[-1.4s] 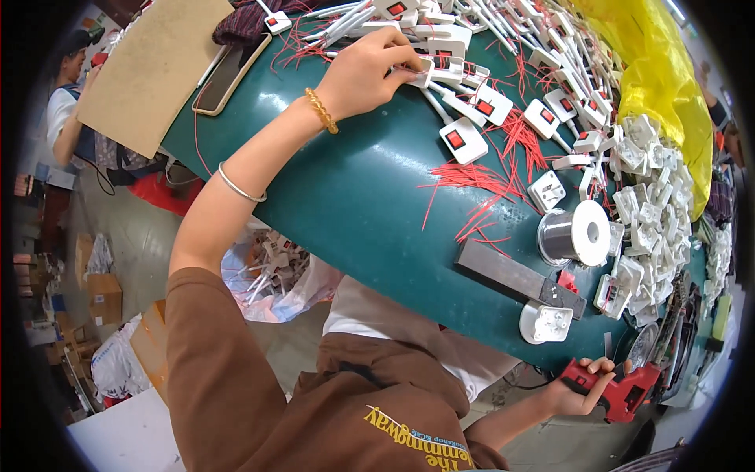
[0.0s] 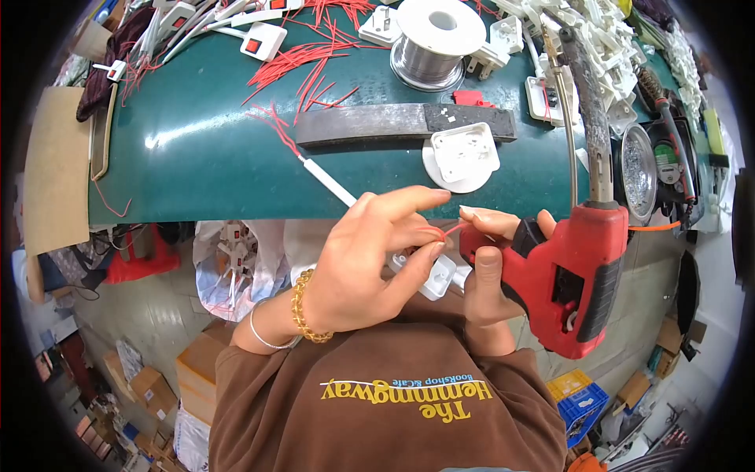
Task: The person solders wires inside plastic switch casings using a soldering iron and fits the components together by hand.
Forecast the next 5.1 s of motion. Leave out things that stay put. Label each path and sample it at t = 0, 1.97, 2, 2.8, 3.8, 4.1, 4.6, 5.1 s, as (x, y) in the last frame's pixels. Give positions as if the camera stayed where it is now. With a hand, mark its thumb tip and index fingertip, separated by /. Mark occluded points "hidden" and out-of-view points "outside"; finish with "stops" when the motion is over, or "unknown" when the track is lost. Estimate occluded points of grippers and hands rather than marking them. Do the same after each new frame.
red soldering gun: (584, 254) (677, 260) (677, 255) (660, 212) (663, 220) (662, 231) (685, 245) (580, 222)
white switch casing with stem and red wires: (425, 271) (473, 216) (474, 215) (476, 219) (479, 219) (480, 219) (477, 221) (469, 213)
left hand: (430, 249)/(431, 194) (460, 167)/(456, 162) (461, 166)/(457, 161) (453, 171)/(451, 163) (456, 168)/(453, 163) (459, 168)/(456, 159) (453, 168)/(451, 162) (455, 164)/(449, 159)
right hand: (482, 246)/(541, 196) (680, 339)/(634, 260) (684, 337)/(636, 258) (687, 275)/(637, 233) (668, 292)/(638, 226) (657, 311)/(639, 245) (683, 315)/(651, 243) (524, 227)/(532, 202)

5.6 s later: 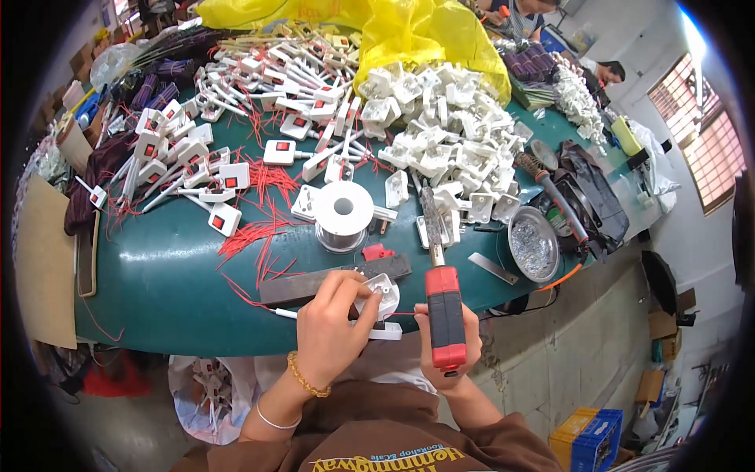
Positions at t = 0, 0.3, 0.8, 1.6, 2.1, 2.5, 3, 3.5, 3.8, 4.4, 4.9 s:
red soldering gun: (444, 295) (459, 288) (470, 276) (531, 379) (513, 359) (531, 351) (539, 342) (532, 358) (533, 364) (529, 374) (530, 371)
left hand: (376, 299)/(366, 295) (396, 320)/(399, 299) (382, 309)/(382, 303) (374, 304)/(366, 301) (377, 303)/(369, 301) (371, 300)/(363, 299) (379, 304)/(370, 305) (370, 303)/(365, 299) (371, 304)/(370, 298) stops
right hand: (420, 317)/(446, 299) (414, 319)/(436, 302) (418, 307)/(422, 300) (502, 409)/(500, 414) (489, 403)/(486, 361) (511, 399)/(500, 350) (526, 387)/(512, 340) (539, 403)/(503, 357) (528, 421)/(499, 387) (519, 408)/(515, 387) (513, 418)/(512, 398)

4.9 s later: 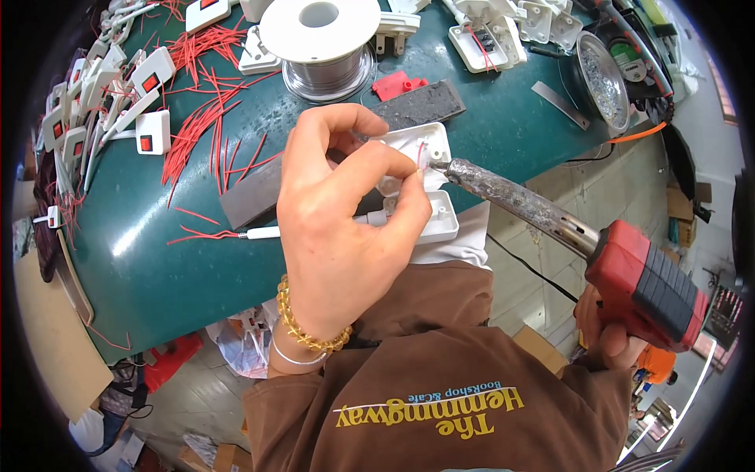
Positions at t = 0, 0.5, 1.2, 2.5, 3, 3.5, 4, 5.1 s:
red soldering gun: (628, 269) (657, 285) (620, 66) (630, 113) (640, 93) (590, 119) (487, 179) (628, 190)
white switch casing with stem and red wires: (433, 218) (436, 220) (416, 221) (428, 381) hidden hidden hidden hidden
white plastic plug cover: (415, 156) (415, 156) (415, 156) (441, 343) hidden hidden hidden hidden
white plastic plug cover: hidden hidden hidden hidden (586, 58) (467, 118) (419, 137) (408, 159)
left hand: (404, 179)/(404, 165) (402, 185)/(402, 172) (395, 190)/(393, 177) (391, 364)/(355, 352) (260, 329)/(248, 322) (97, 154)/(92, 149) (226, 251)/(221, 235) unknown
right hand: (615, 343)/(598, 298) (580, 363)/(586, 298) (570, 101)/(599, 73) (593, 91)/(619, 90) (583, 84)/(597, 71) (490, 144)/(521, 107) (451, 171)/(475, 136) (562, 195)/(598, 160)

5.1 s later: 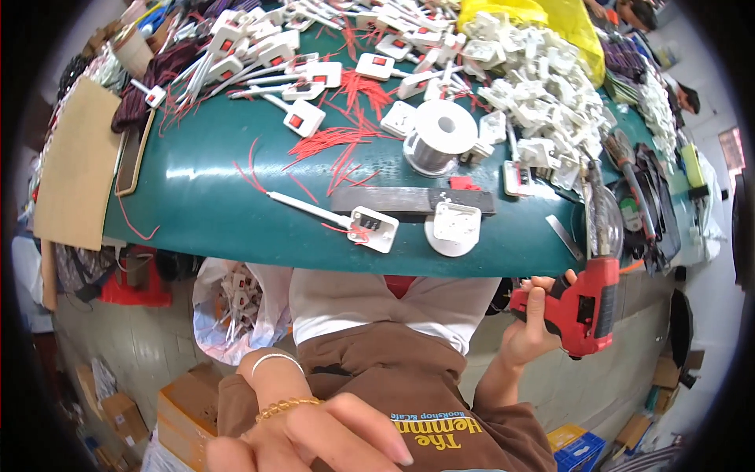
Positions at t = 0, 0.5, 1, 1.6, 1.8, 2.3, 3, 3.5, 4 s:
red soldering gun: (590, 291) (580, 318) (579, 330) (577, 332) (582, 326) (584, 302) (560, 304) (462, 271) (505, 275)
white switch casing with stem and red wires: (368, 228) (368, 228) (368, 228) (368, 228) (368, 228) (368, 228) (402, 250) (407, 261) (417, 269)
right hand: (539, 285)/(573, 270) (526, 313)/(561, 297) (526, 325)/(563, 309) (521, 325)/(558, 308) (528, 320)/(563, 303) (528, 299)/(559, 278) (484, 300)/(524, 271) (411, 281)/(438, 251) (419, 276)/(428, 259)

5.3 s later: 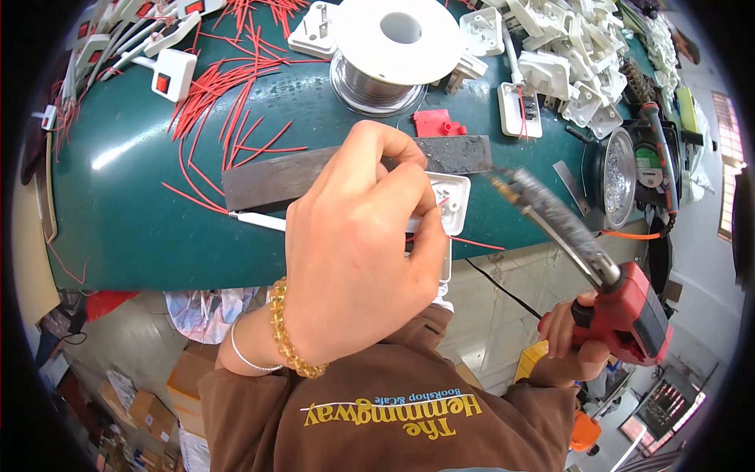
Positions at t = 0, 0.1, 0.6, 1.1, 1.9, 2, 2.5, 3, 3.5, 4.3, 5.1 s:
red soldering gun: (623, 301) (618, 300) (631, 293) (640, 314) (625, 301) (638, 306) (616, 265) (562, 226) (573, 247) (579, 352) (570, 364)
white switch casing with stem and red wires: (436, 260) (433, 262) (437, 262) (442, 265) (437, 262) (435, 261) (430, 257) (410, 254) (419, 255) (418, 258) (429, 261)
left hand: (413, 213)/(409, 212) (413, 213)/(409, 212) (415, 209)/(411, 208) (420, 210)/(414, 208) (413, 209)/(411, 205) (412, 209)/(410, 205) (405, 212)/(403, 209) (395, 209)/(386, 208) (416, 229)/(418, 221) (403, 209)/(401, 194) (405, 210)/(402, 202)
right hand: (601, 347)/(579, 272) (601, 356)/(578, 283) (604, 370)/(586, 310) (591, 356)/(594, 346) (586, 381)/(576, 326) (596, 381)/(584, 321) (553, 275)/(578, 234) (475, 249)/(487, 231) (473, 261)/(501, 227) (555, 368)/(534, 378) (496, 413)/(516, 386)

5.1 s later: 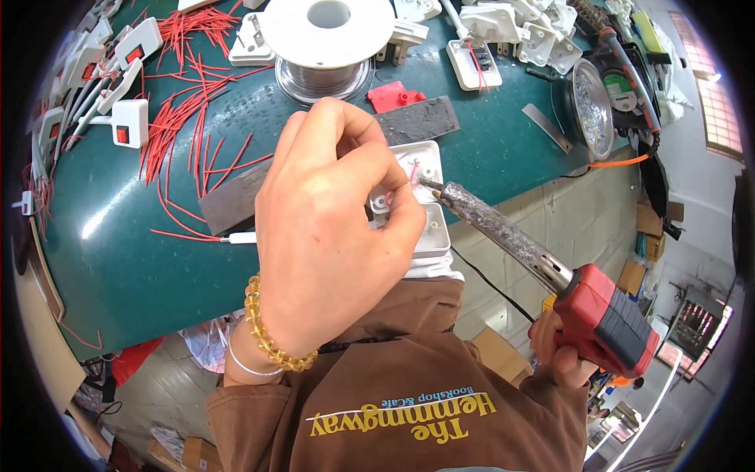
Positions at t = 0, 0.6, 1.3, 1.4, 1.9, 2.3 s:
red soldering gun: (592, 307) (596, 314) (634, 259) (645, 238) (570, 6) (623, 52)
white switch casing with stem and red wires: (422, 232) (425, 230) (409, 231) (406, 229) (400, 220) (402, 235)
left hand: (386, 187)/(381, 180) (385, 187)/(379, 180) (376, 194)/(371, 188) (377, 194)/(371, 187) (384, 182)/(373, 172) (513, 379)/(521, 366)
right hand: (529, 372)/(543, 340) (534, 378)/(547, 347) (593, 300)/(588, 239) (593, 258)/(599, 208) (532, 43)/(568, 26) (566, 61)/(571, 52)

